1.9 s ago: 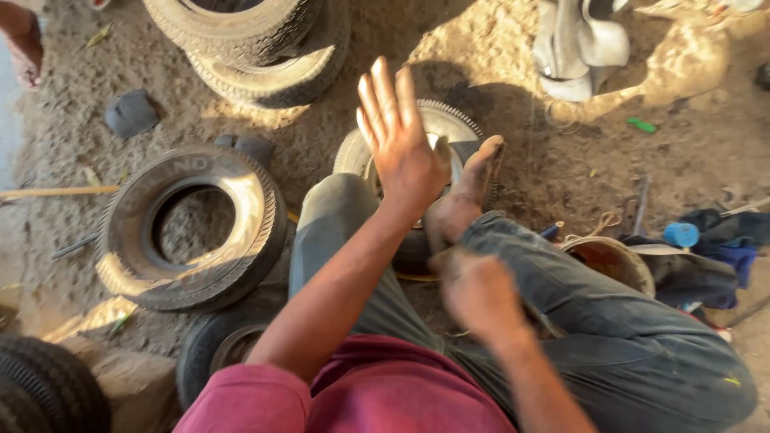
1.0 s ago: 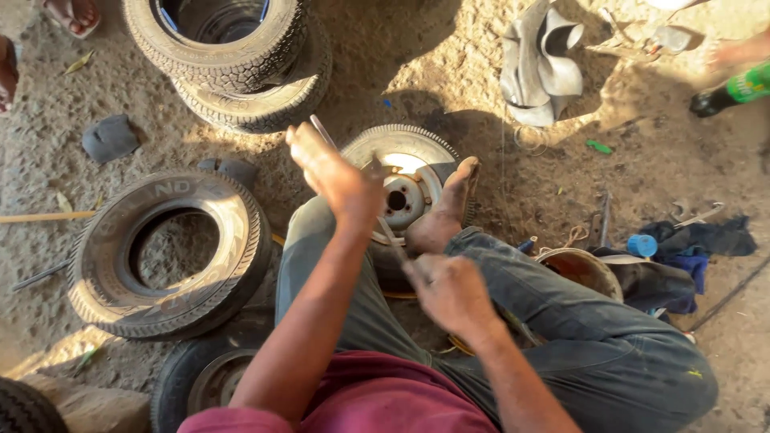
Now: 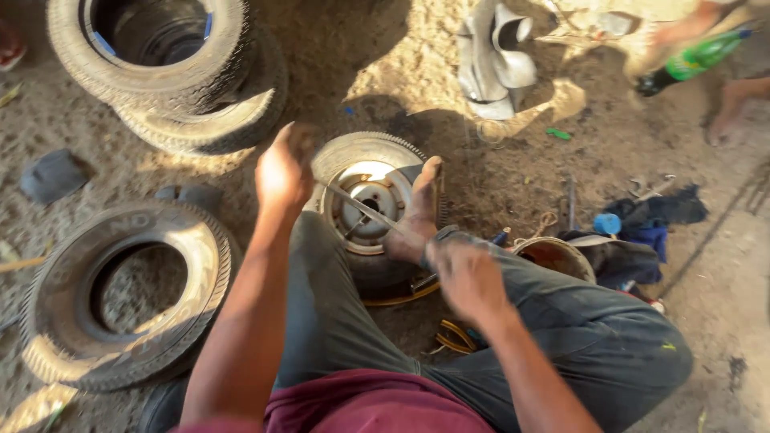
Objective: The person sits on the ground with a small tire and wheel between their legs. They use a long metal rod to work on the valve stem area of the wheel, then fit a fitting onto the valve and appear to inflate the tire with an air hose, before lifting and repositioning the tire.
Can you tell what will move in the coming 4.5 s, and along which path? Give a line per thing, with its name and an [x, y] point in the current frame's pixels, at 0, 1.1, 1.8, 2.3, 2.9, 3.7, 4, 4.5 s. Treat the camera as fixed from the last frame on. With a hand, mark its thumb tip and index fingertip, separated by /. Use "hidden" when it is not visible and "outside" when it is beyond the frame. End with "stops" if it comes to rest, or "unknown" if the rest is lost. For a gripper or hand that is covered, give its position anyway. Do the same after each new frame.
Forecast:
long metal T-handle socket wrench: [369, 213] [329, 218] [351, 212] [373, 235] [356, 242] [348, 228] [345, 222] [364, 239]
left hand: [305, 152]/[307, 143] [297, 134]/[306, 127] [320, 256]/[315, 237] [395, 133]/[400, 126] [310, 290]/[302, 264] [402, 180]/[412, 148] [311, 282]/[312, 238] [390, 129]/[399, 109]
right hand: [431, 251]/[443, 266] [361, 276]/[380, 291] [388, 135]/[395, 125] [367, 314]/[367, 311] [417, 185]/[419, 184] [348, 280]/[348, 277] [390, 144]/[408, 130] [351, 306]/[372, 320]

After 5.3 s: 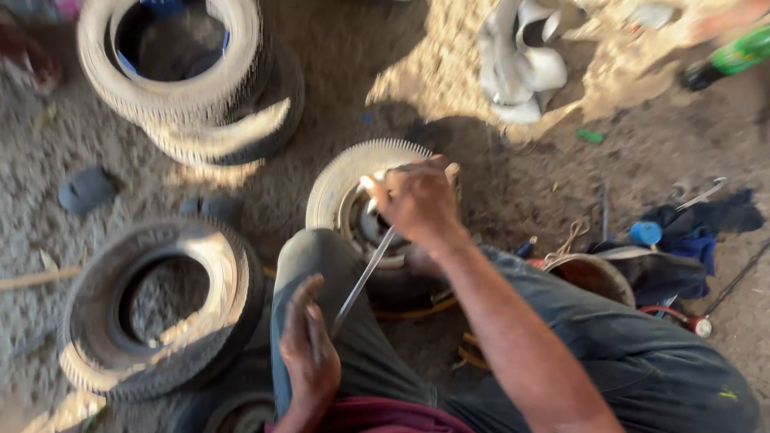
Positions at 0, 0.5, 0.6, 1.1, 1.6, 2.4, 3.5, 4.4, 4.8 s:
long metal T-handle socket wrench: [372, 265] [351, 260] [369, 260] [367, 260] [454, 232] [401, 230] [432, 232] [435, 234] [421, 245]
left hand: [311, 307]/[311, 282] [244, 220]/[248, 207] [249, 214]/[248, 194] [260, 238]/[281, 235] [277, 265]/[281, 259] [400, 238]/[377, 213] [445, 241]/[440, 215] [445, 239]/[431, 238] [469, 172]/[470, 143]
right hand: [371, 182]/[393, 190] [391, 259]/[426, 255] [389, 259]/[428, 262] [359, 266]/[370, 255] [448, 244]/[471, 246] [412, 250]/[421, 218] [420, 306]/[428, 290] [516, 217]/[515, 213] [397, 299]/[401, 295]

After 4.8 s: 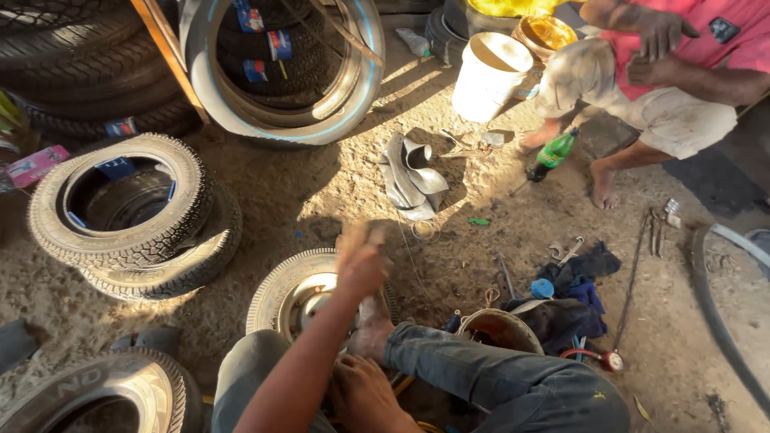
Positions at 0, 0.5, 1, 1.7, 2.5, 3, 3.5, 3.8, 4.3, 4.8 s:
long metal T-handle socket wrench: [349, 331] [348, 304] [353, 334] [327, 321] [351, 316] [347, 340] [345, 326] [380, 309] [354, 314] [370, 334]
left hand: [379, 262]/[376, 239] [352, 374]/[345, 323] [393, 254]/[394, 251] [324, 273]/[310, 244] [318, 315]/[312, 282] [406, 312]/[416, 280] [315, 288]/[310, 268] [406, 268]/[398, 238] [328, 343]/[323, 328] [395, 253]/[382, 230]
right hand: [332, 386]/[336, 382] [373, 249]/[378, 242] [339, 381]/[345, 391] [337, 350]/[336, 347] [386, 287]/[405, 293] [358, 380]/[356, 371] [382, 330]/[397, 346] [329, 388]/[334, 397] [382, 254]/[387, 256] [361, 360]/[365, 381]

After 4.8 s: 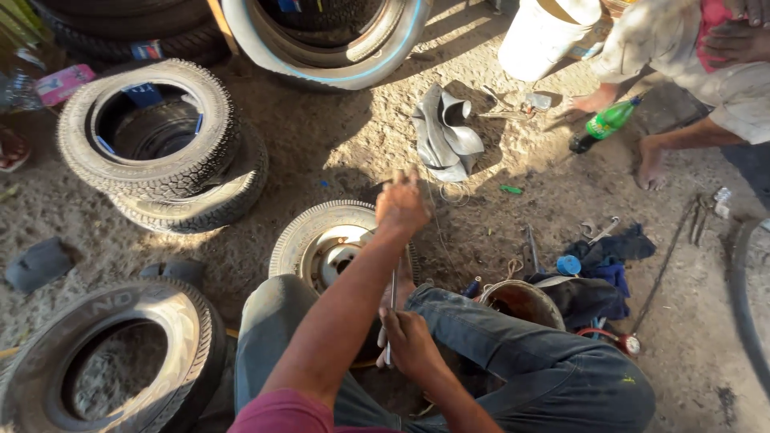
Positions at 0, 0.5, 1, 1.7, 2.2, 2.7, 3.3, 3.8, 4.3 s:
long metal T-handle socket wrench: [392, 289] [386, 284] [383, 276] [369, 266] [379, 259] [371, 248] [330, 206] [311, 229] [336, 214]
left hand: [425, 211]/[414, 186] [381, 310]/[404, 270] [341, 281]/[334, 272] [334, 191]/[332, 192] [368, 180]/[365, 177] [321, 256]/[330, 235] [335, 249]/[332, 242] [305, 220]/[300, 216] [364, 229]/[353, 215]
right hand: [382, 313]/[384, 333] [420, 309]/[413, 316] [405, 243]/[426, 247] [408, 314]/[426, 327] [398, 333]/[425, 337] [390, 283]/[389, 277] [334, 225]/[337, 223] [336, 248]/[335, 251] [387, 343]/[390, 334]

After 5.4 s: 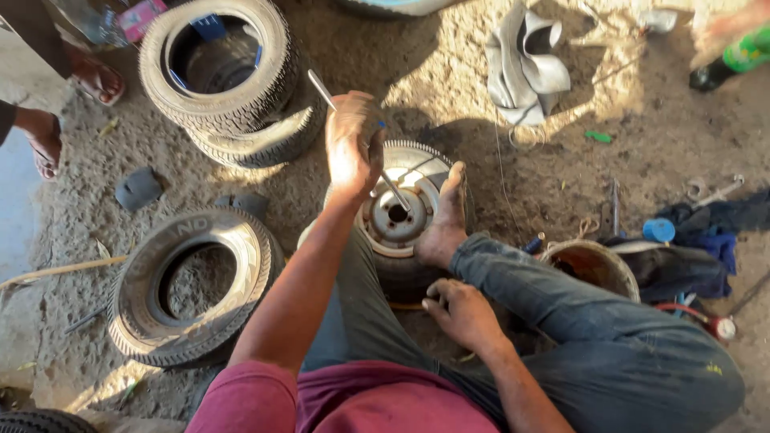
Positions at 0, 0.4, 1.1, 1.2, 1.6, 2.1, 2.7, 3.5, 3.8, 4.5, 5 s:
long metal T-handle socket wrench: [359, 142] [356, 143] [356, 160] [348, 163] [355, 147] [375, 162] [363, 174] [347, 159] [363, 158] stops
left hand: [378, 139]/[359, 121] [378, 144]/[378, 109] [395, 137]/[405, 107] [398, 137]/[393, 123] [381, 123]/[364, 100] [403, 151]/[388, 133] [381, 156]/[389, 109] [373, 146]/[357, 112] [383, 147]/[381, 106] [393, 162]/[393, 114] [379, 158]/[375, 116]

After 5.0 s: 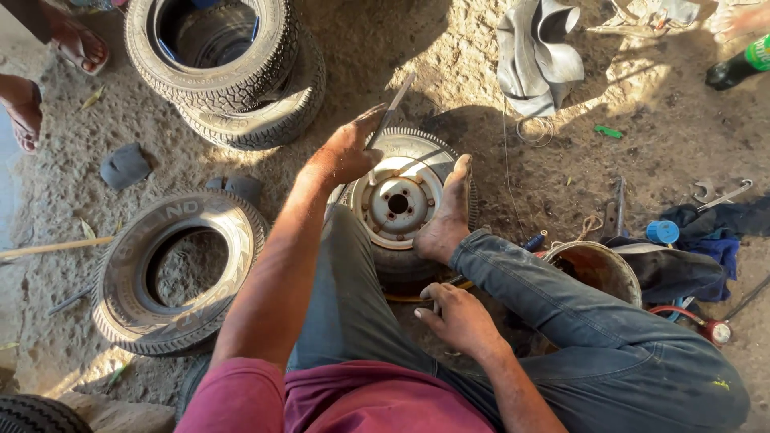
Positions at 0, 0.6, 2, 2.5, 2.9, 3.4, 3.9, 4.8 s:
long metal T-handle socket wrench: [369, 147] [363, 138] [371, 128] [364, 135] [378, 135] [382, 136] [389, 133] [399, 138]
left hand: [384, 146]/[381, 100] [422, 145]/[411, 138] [383, 137]/[371, 127] [389, 102]/[371, 94] [393, 93]/[377, 91] [347, 69]/[331, 55] [376, 48]/[364, 51] [408, 66]/[398, 62]
right hand: [420, 314]/[426, 299] [419, 314]/[425, 299] [450, 205]/[453, 209] [434, 134]/[458, 138] [423, 171]/[449, 182] [429, 193]/[454, 205] [416, 203]/[434, 224] [405, 212]/[419, 233]

